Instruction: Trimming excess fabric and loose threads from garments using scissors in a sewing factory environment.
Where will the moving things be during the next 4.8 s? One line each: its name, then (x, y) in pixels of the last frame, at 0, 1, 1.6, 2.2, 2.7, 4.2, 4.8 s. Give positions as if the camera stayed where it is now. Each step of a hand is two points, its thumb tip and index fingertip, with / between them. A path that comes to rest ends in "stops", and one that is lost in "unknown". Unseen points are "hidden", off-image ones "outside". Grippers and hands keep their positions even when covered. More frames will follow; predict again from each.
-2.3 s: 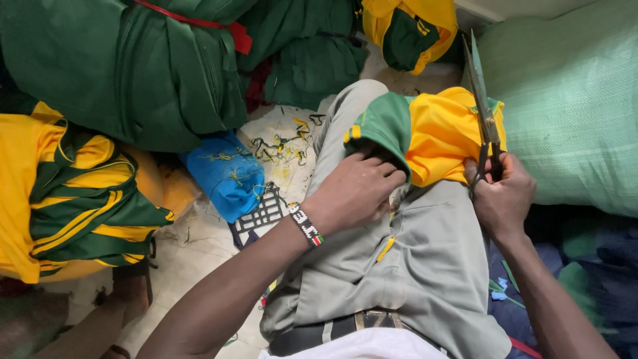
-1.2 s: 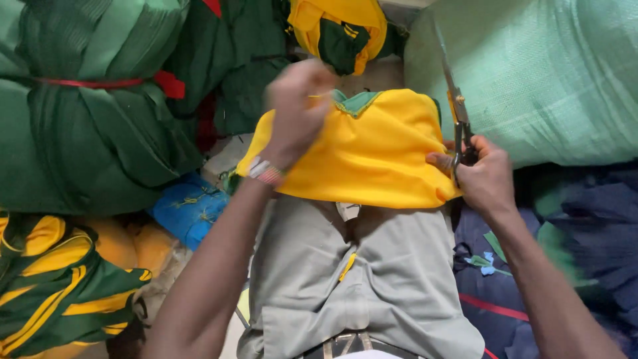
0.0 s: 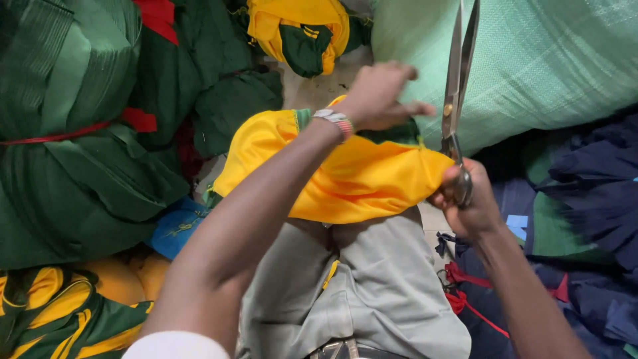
large tailor's scissors: (451, 112) hidden (373, 141) (371, 107) (392, 104) (398, 107) (353, 122)
yellow and green jersey: (339, 170) (358, 19) (326, 147) (325, 154) (351, 143) (352, 145) (344, 145)
left hand: (430, 128)/(417, 87) (305, 38)/outside (229, 236)/(222, 222) (242, 188)/(248, 190) (140, 240)/(106, 229) (235, 160)/(226, 139) (260, 181)/(253, 161)

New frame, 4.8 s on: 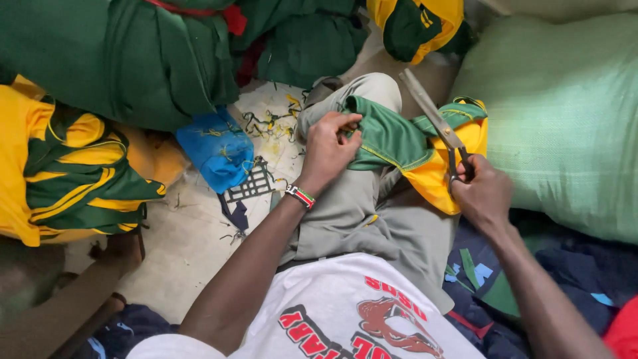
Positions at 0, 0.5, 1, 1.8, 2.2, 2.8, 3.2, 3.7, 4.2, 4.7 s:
large tailor's scissors: (448, 135) (425, 155) (427, 164) (426, 157) (422, 161) (418, 154) (410, 148) (420, 137) (427, 157) (425, 161)
yellow and green jersey: (424, 148) (413, 129) (420, 139) (413, 137) stops
left hand: (359, 140)/(364, 120) (345, 133)/(349, 120) (341, 133)/(346, 136) (336, 131)/(339, 130) (336, 132)/(340, 130) (332, 131)/(337, 130) (337, 130)/(340, 130) (314, 120)/(318, 116) (347, 142)/(347, 136) (339, 140)/(339, 140)
right hand: (453, 177)/(462, 176) (460, 196)/(464, 186) (457, 207)/(467, 200) (459, 181)/(479, 186) (456, 178)/(474, 188) (458, 167)/(471, 177) (451, 163)/(461, 173) (450, 175)/(458, 175) (466, 203)/(474, 190) (463, 193)/(477, 190)

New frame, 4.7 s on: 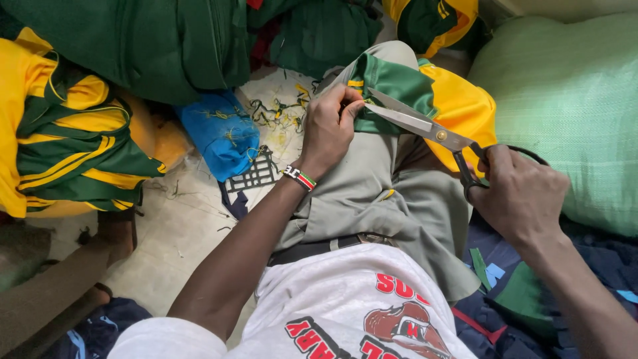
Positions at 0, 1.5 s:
large tailor's scissors: (441, 135) (453, 144)
right hand: (478, 167)/(494, 163) (486, 185)/(499, 182)

